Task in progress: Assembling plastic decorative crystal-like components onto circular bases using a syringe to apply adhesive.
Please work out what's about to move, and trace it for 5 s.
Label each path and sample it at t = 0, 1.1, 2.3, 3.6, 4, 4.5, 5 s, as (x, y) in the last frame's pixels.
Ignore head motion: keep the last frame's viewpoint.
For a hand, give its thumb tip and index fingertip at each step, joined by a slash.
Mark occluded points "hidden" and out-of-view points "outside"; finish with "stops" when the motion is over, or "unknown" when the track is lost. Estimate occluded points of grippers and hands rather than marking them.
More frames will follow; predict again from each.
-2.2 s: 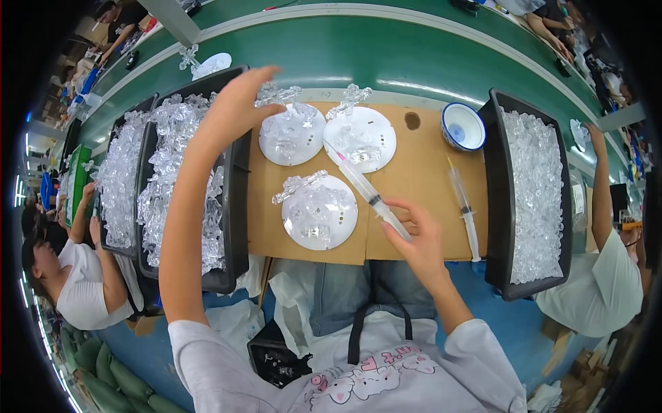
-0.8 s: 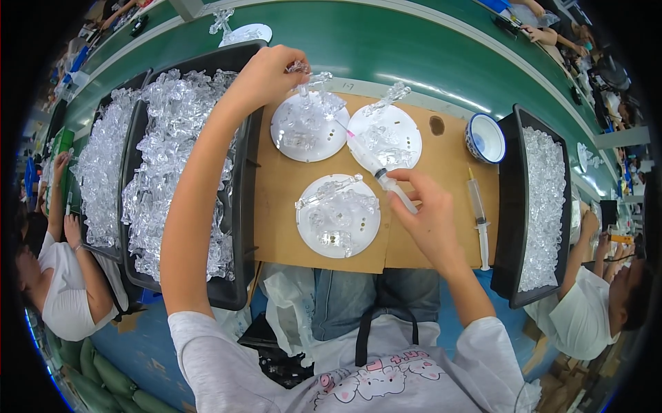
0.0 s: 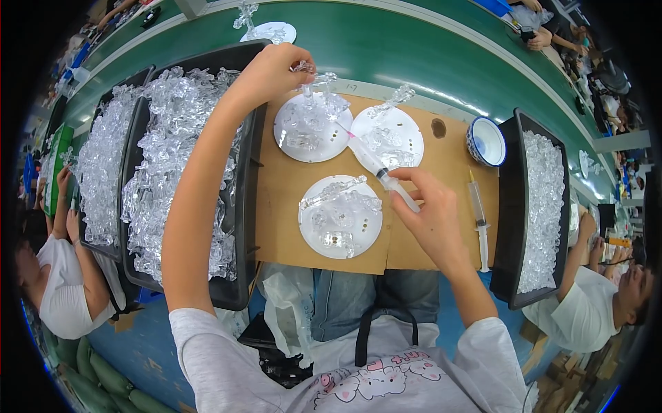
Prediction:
large syringe with pink tip: (382, 173) (402, 188) (413, 193) (453, 204) (453, 206) (456, 209) (470, 213)
white round base with crystal ornaments: (269, 35) (269, 35) (269, 35) (269, 35) (269, 35) (419, 41) (492, 241)
left hand: (310, 77)/(308, 71) (293, 69)/(293, 61) (286, 87)/(293, 87) (284, 87)/(293, 82) (332, 29)/(320, 19) (376, 22)/(367, 24) (441, 201)/(445, 192)
right hand: (398, 195)/(397, 175) (417, 218)/(417, 197) (442, 220)/(435, 198) (459, 240)/(464, 222) (452, 231)/(459, 218) (440, 241)/(460, 216) (537, 256)/(542, 244)

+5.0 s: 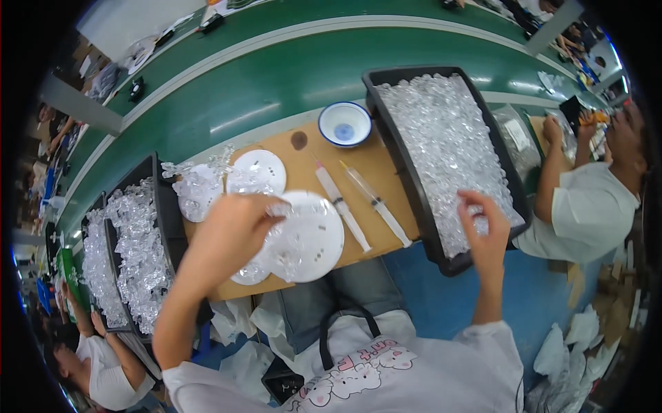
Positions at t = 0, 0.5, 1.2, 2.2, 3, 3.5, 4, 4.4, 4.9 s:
large syringe with pink tip: (340, 204) (340, 204) (340, 204) (340, 204) (356, 191) (387, 237) (340, 273) (328, 269) (316, 275)
white round base with crystal ornaments: (251, 268) (251, 268) (251, 268) (254, 248) (234, 259) (232, 255) (223, 262) (219, 267) (211, 271)
white round base with crystal ornaments: (301, 235) (319, 230) stops
small clear crystal piece: hidden (436, 174) (288, 273) (266, 249) hidden hidden hidden hidden hidden
left hand: (272, 216)/(279, 205) (303, 210)/(297, 206) (249, 278)/(231, 270) (241, 233)/(240, 225) (207, 249)/(203, 239) (207, 240)/(204, 231) (199, 244)/(198, 236) (199, 248)/(198, 239) (193, 252)/(191, 241)
right hand: (460, 209)/(461, 193) (439, 177)/(442, 169) (306, 271)/(294, 268) (273, 256)/(266, 246) (371, 217)/(364, 196) (417, 270)/(411, 245) (390, 290)/(367, 270) (374, 282)/(355, 259) (362, 288)/(343, 263)

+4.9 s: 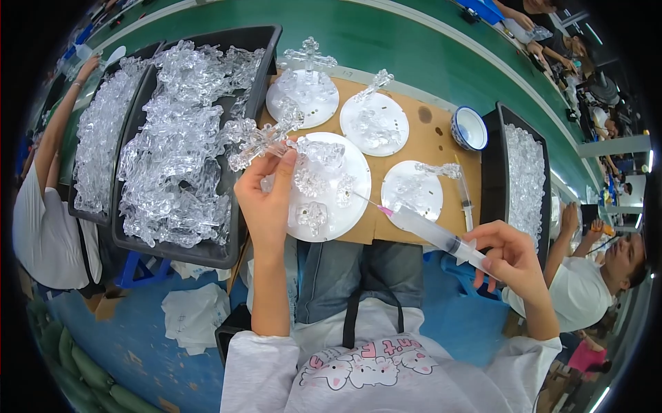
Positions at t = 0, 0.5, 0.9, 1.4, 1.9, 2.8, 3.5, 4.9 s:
large syringe with pink tip: (443, 240) (453, 247) (478, 244) (516, 230) (535, 214) (533, 217) (543, 202) (473, 174)
white round base with crystal ornaments: (302, 98) (302, 98) (302, 98) (302, 98) (302, 98) (302, 98) (302, 98) (312, 117)
white round base with crystal ornaments: (323, 186) (326, 188) (352, 180) (399, 69) (392, 38) (470, 70) stops
small clear crystal piece: hidden hidden hidden hidden hidden hidden (519, 124) (425, 219)
left hand: (293, 153)/(289, 140) (295, 154)/(293, 140) (313, 141)/(311, 138) (372, 22)/(368, 24) (391, 20)/(390, 21) (492, 120)/(492, 118) (519, 125)/(518, 119) (304, 85)/(294, 77)
right hand: (487, 263)/(472, 237) (485, 269)/(471, 244) (503, 269)/(490, 246) (532, 258)/(521, 236) (538, 247)/(537, 228) (525, 248)/(533, 229) (535, 228)/(540, 211) (439, 220)/(465, 179)

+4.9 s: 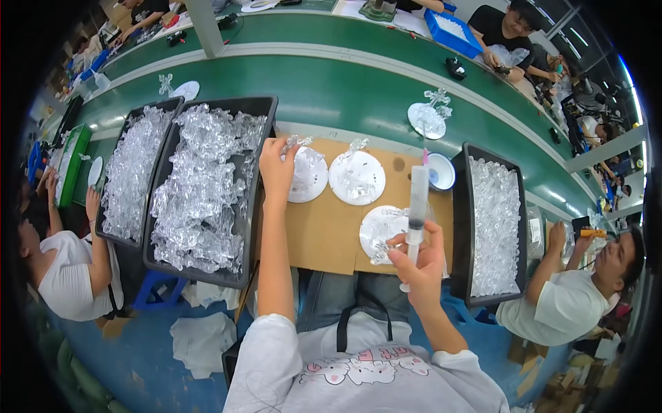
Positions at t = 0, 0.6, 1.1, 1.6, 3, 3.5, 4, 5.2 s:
large syringe with pink tip: (417, 215) (350, 209) (342, 201) (340, 199) (382, 264) (398, 274) (412, 279) (425, 270)
white round base with crystal ornaments: (303, 173) (309, 231) (310, 232) (311, 230) (311, 231) (316, 237) (320, 236) (324, 231)
small clear crystal piece: (381, 252) (335, 230) (329, 225) (329, 224) hidden hidden hidden hidden
left hand: (296, 148)/(288, 142) (310, 245)/(298, 234) (308, 245)/(288, 232) (335, 257)/(327, 241) (302, 251)/(276, 240) (292, 223)/(288, 220) (288, 221)/(289, 217) (290, 213)/(297, 207)
right hand: (390, 252)/(414, 218) (340, 234)/(356, 216) (335, 227)/(351, 206) (335, 225)/(350, 204) (390, 284)/(393, 262) (411, 293)/(410, 269) (429, 300)/(426, 275) (444, 294)/(440, 265)

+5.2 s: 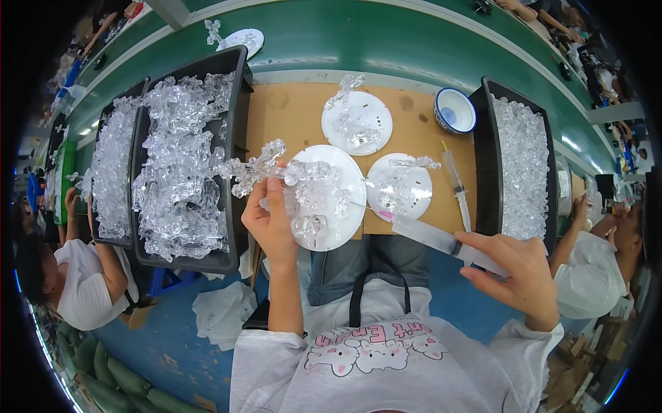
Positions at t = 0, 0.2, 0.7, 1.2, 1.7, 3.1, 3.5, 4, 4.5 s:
large syringe with pink tip: (447, 244) (449, 245) (461, 227) (510, 207) (520, 206) (370, 213) (331, 179) (335, 179) (336, 177)
white round base with crystal ornaments: (318, 197) (322, 200) (329, 180) (312, 27) (351, 40) (401, 41) stops
white round base with crystal ornaments: (241, 43) (241, 43) (241, 43) (241, 43) (241, 43) (294, 182) (287, 191) stops
clear crystal cross: hidden hidden hidden hidden hidden hidden hidden (173, 192) (212, 222)
left hand: (273, 180)/(283, 171) (276, 182)/(284, 171) (271, 159)/(275, 152) (284, 7)/(284, 10) (349, 21)/(344, 20) (282, 160)/(276, 150) (238, 189)/(229, 163) (191, 206)/(176, 184) (210, 232)/(192, 227)
right hand: (470, 274)/(466, 239) (472, 273)/(468, 238) (481, 255)/(479, 223) (505, 237)/(513, 209) (515, 230)/(520, 211) (377, 240)/(379, 221) (335, 198)/(343, 184) (345, 206)/(351, 182) (327, 253)/(322, 228)

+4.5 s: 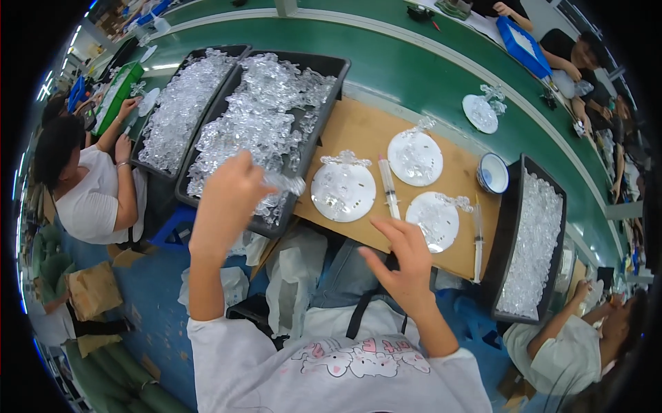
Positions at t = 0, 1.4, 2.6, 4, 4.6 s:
clear crystal cross: (281, 183) (435, 125) (435, 126) (438, 127) (425, 124)
left hand: (275, 191)/(262, 179) (419, 133)/(415, 127) (421, 134)/(417, 130) (422, 134)/(421, 125) (414, 115)/(419, 103)
right hand: (372, 243)/(379, 219) (438, 141)/(438, 137) (435, 147)/(436, 139) (433, 150)/(436, 142) (431, 154)/(432, 142)

